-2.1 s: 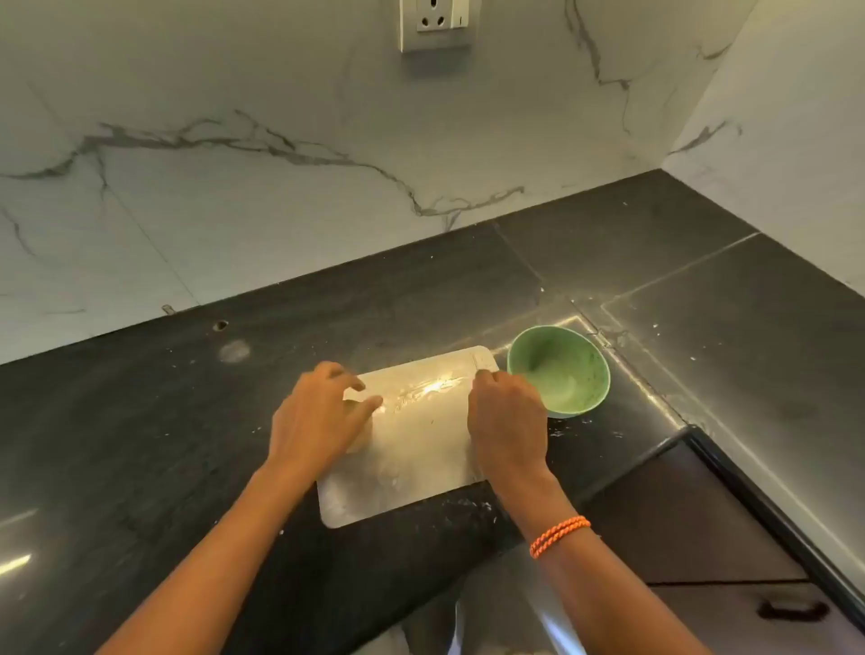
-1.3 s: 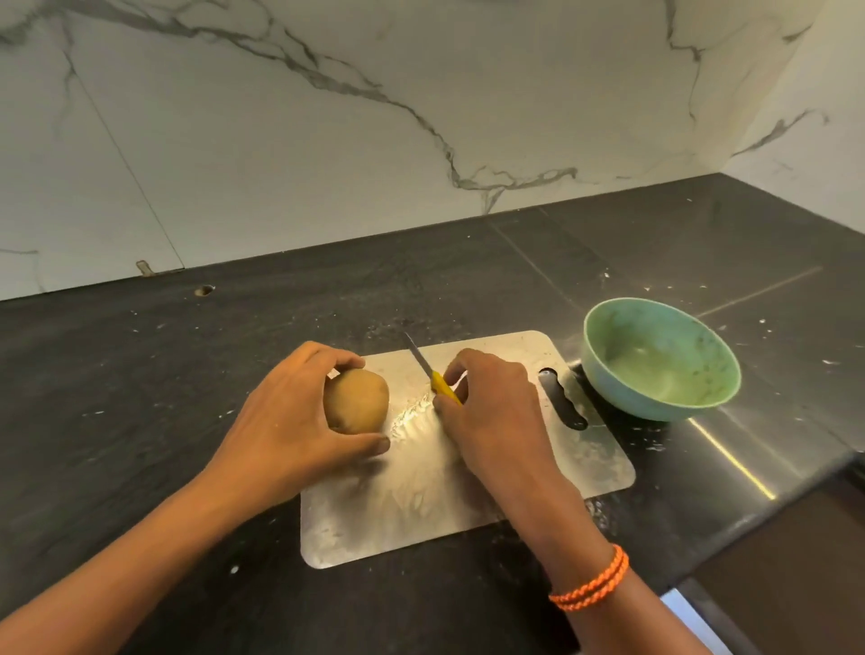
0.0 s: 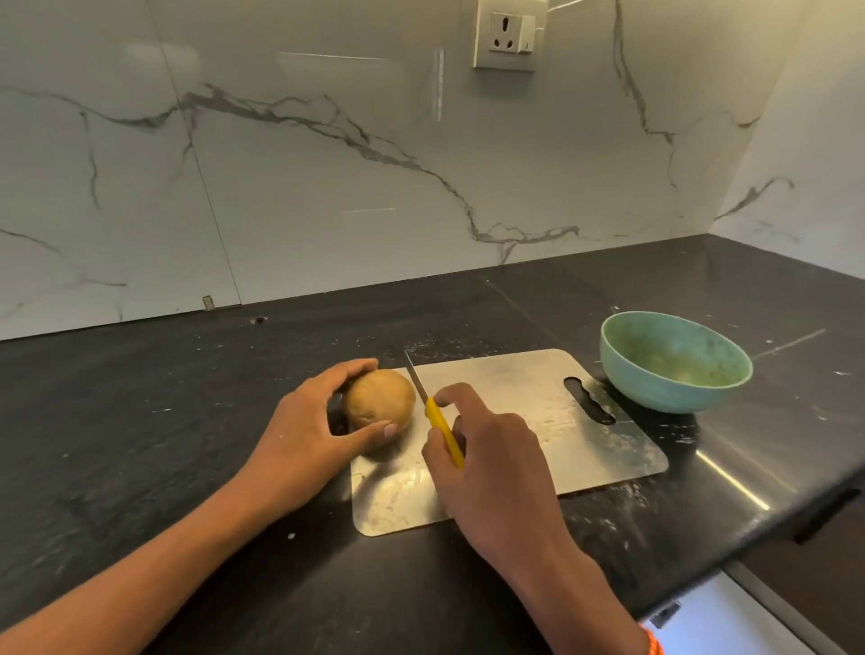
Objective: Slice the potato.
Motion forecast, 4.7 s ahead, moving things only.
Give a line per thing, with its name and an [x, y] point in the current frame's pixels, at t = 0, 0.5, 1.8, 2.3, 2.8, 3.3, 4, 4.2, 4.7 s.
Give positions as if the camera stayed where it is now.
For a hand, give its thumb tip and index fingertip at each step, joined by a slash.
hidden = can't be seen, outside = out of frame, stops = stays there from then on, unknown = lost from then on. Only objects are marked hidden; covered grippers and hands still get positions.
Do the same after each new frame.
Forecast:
yellow-handled knife: [431, 406] [421, 413] [425, 419] [415, 423] [419, 430] [431, 423] [451, 413] [443, 414] [448, 452]
left hand: [394, 432]/[378, 358] [395, 437]/[374, 373] [393, 435]/[373, 370] [392, 435]/[374, 368] [392, 434]/[372, 375] stops
right hand: [419, 425]/[428, 380] [409, 431]/[414, 392] [408, 439]/[412, 399] [404, 443]/[404, 403] [410, 443]/[410, 410] [421, 433]/[428, 396] [446, 421]/[452, 390] [436, 428]/[443, 380] [426, 451]/[431, 380]

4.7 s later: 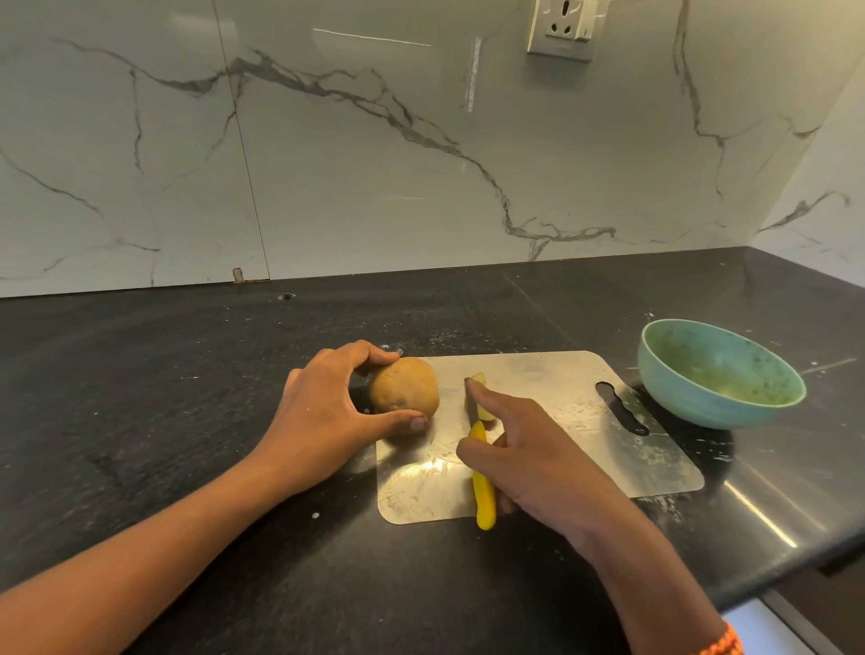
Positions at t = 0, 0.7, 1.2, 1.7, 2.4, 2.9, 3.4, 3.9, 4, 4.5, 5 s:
yellow-handled knife: [478, 446] [483, 396] [448, 403] [446, 414] [442, 431] [449, 417] [456, 432] [445, 408] [442, 406] [438, 409] [436, 416]
right hand: [457, 443]/[464, 371] [466, 404]/[490, 352] [432, 418]/[443, 360] [433, 425]/[436, 381] [430, 435]/[427, 396] [439, 424]/[445, 374] [453, 431]/[451, 386] [424, 450]/[433, 402] [426, 441]/[432, 393] [419, 451]/[429, 401] [421, 435]/[429, 379]

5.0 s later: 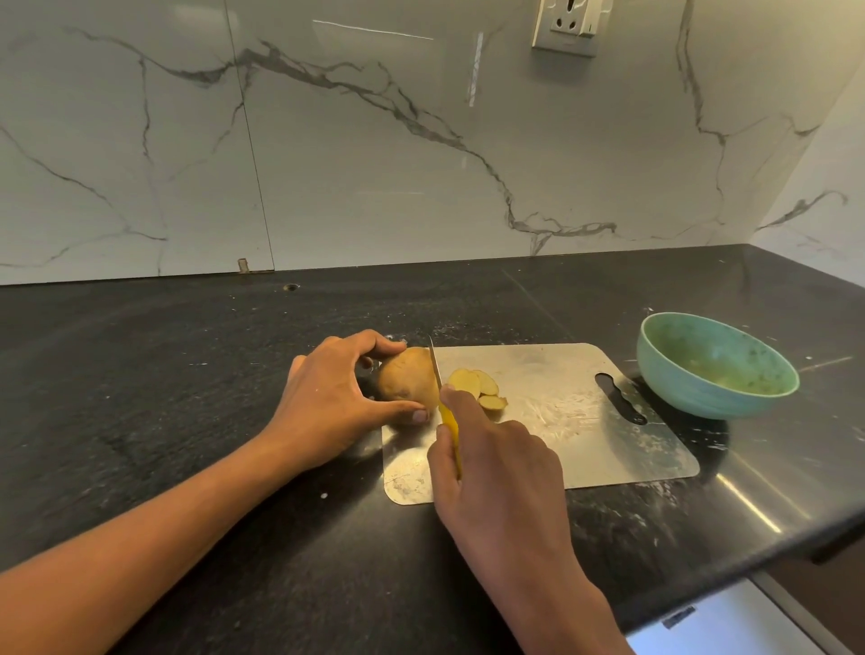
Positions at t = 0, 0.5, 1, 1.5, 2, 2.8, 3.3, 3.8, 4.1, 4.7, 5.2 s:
yellow-handled knife: [442, 401] [442, 410] [447, 411] [451, 411] [456, 398] [447, 412] [447, 422] [456, 410] [470, 401] [441, 400] [441, 408]
left hand: [434, 412]/[409, 346] [430, 411]/[410, 346] [427, 389]/[405, 349] [423, 383]/[408, 357] [430, 400]/[410, 349] stops
right hand: [427, 419]/[435, 366] [429, 410]/[431, 378] [438, 412]/[443, 371] [439, 413]/[445, 373] [444, 405]/[450, 356] [421, 480]/[438, 423] [436, 424]/[434, 385] [448, 414]/[450, 370] [461, 404]/[472, 360] [423, 438]/[433, 385] [426, 427]/[428, 380]

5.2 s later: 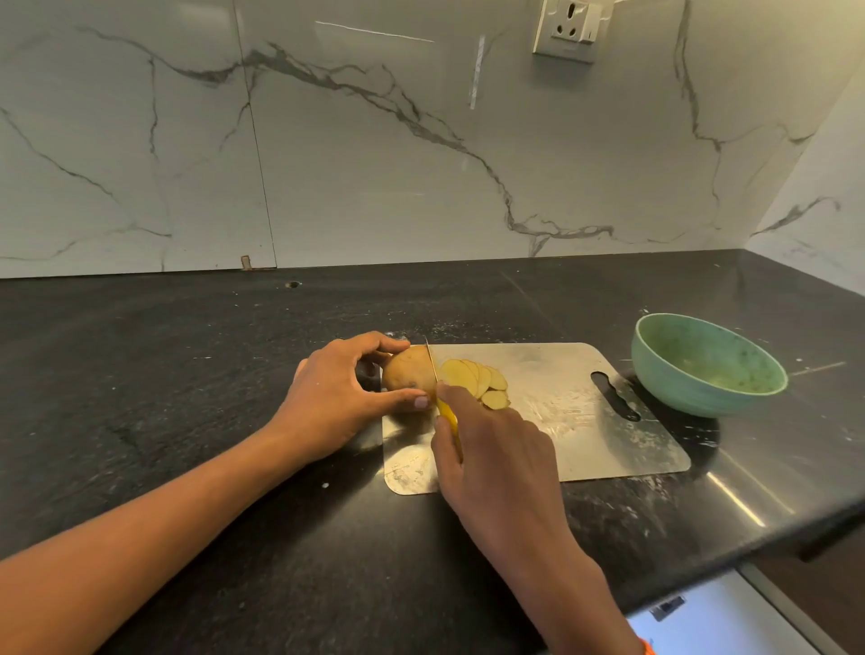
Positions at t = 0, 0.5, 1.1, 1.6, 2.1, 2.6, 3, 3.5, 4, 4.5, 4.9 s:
yellow-handled knife: [441, 401] [446, 424] hidden hidden [459, 400] [441, 394] [436, 390] [440, 404] [464, 403] [454, 405] [459, 399]
left hand: [430, 394]/[412, 343] [428, 386]/[411, 342] [430, 371]/[413, 341] [429, 367]/[412, 343] [427, 395]/[410, 347] [427, 402]/[412, 347] [428, 396]/[410, 342] [434, 391]/[409, 345] [429, 396]/[418, 339] [436, 394]/[412, 341] [438, 398]/[409, 346]
right hand: [426, 419]/[429, 375] [431, 419]/[429, 379] [430, 435]/[426, 388] [436, 424]/[427, 382] [450, 400]/[450, 359] [428, 437]/[433, 384] [420, 442]/[427, 378] [431, 422]/[428, 390] [460, 410]/[463, 371] [458, 409]/[456, 373] [457, 411]/[459, 366]

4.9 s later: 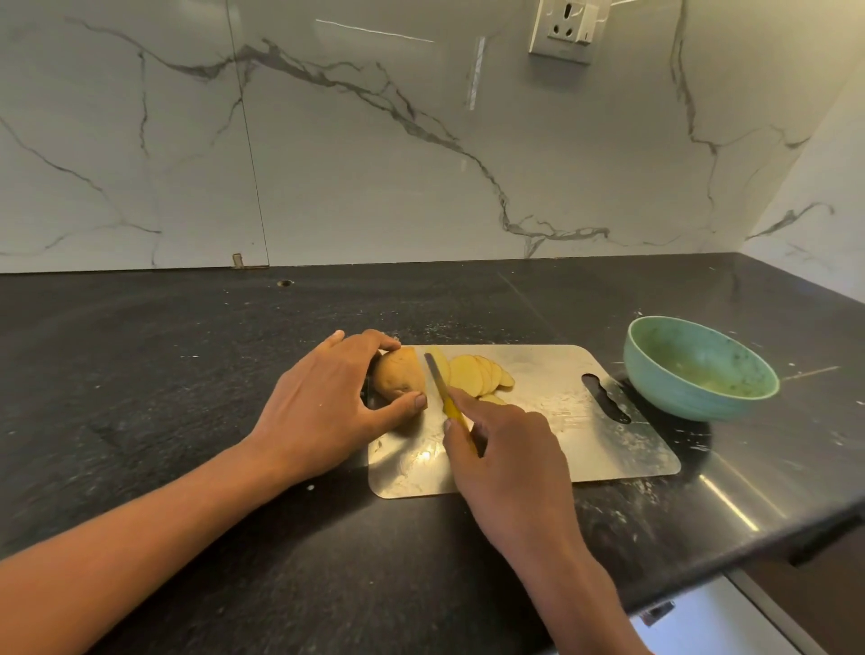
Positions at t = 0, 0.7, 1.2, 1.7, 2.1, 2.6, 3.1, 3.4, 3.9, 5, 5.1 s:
yellow-handled knife: [447, 401] [469, 403] [438, 388] [432, 390] [429, 390] [428, 391] [431, 401] [440, 413] [437, 426] [439, 400] [444, 395]
left hand: [426, 400]/[399, 346] [427, 396]/[403, 338] [424, 406]/[402, 339] [421, 402]/[405, 340] [420, 398]/[401, 346] [417, 397]/[401, 347] [417, 395]/[399, 348] [413, 381]/[398, 348] [413, 384]/[396, 348] [419, 393]/[402, 336] [420, 393]/[401, 335]
right hand: [446, 413]/[449, 367] [473, 396]/[474, 355] [429, 411]/[440, 351] [423, 424]/[427, 364] [426, 433]/[430, 375] [418, 424]/[426, 356] [422, 426]/[418, 375] [429, 423]/[433, 367] [427, 428]/[426, 377] [428, 415]/[433, 359] [432, 414]/[439, 359]

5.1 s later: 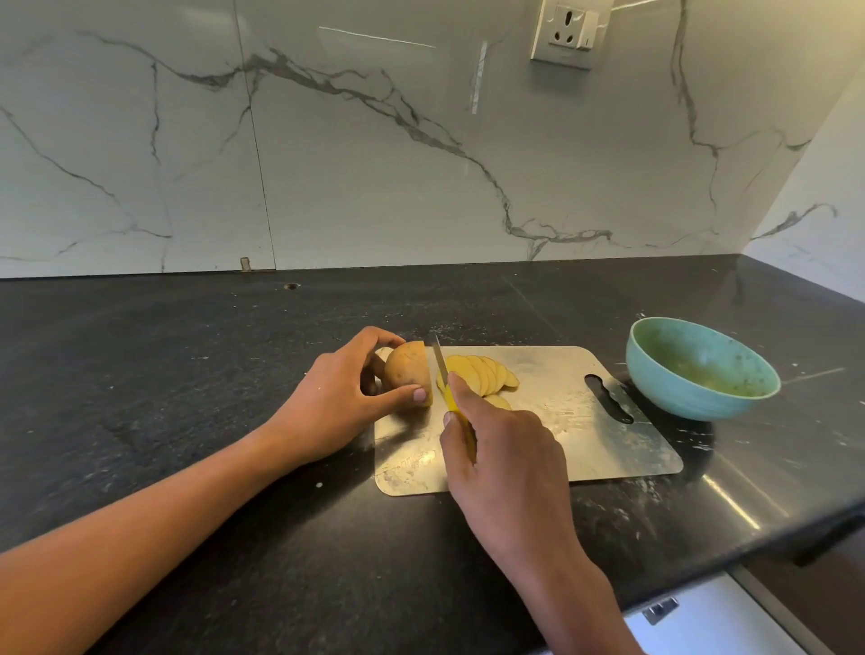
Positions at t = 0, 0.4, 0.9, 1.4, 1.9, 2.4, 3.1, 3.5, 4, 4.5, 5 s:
yellow-handled knife: [449, 394] [433, 392] [430, 387] [431, 402] [444, 419] [440, 409] [436, 398] [432, 394] [441, 422] [456, 433] [440, 419]
right hand: [437, 413]/[444, 360] [424, 423]/[432, 370] [424, 439]/[427, 381] [422, 422]/[420, 369] [438, 425]/[440, 379] [431, 417]/[437, 376] [427, 435]/[432, 389] [419, 411]/[417, 371] [440, 447]/[433, 388] [452, 488]/[453, 437] [430, 428]/[427, 383]

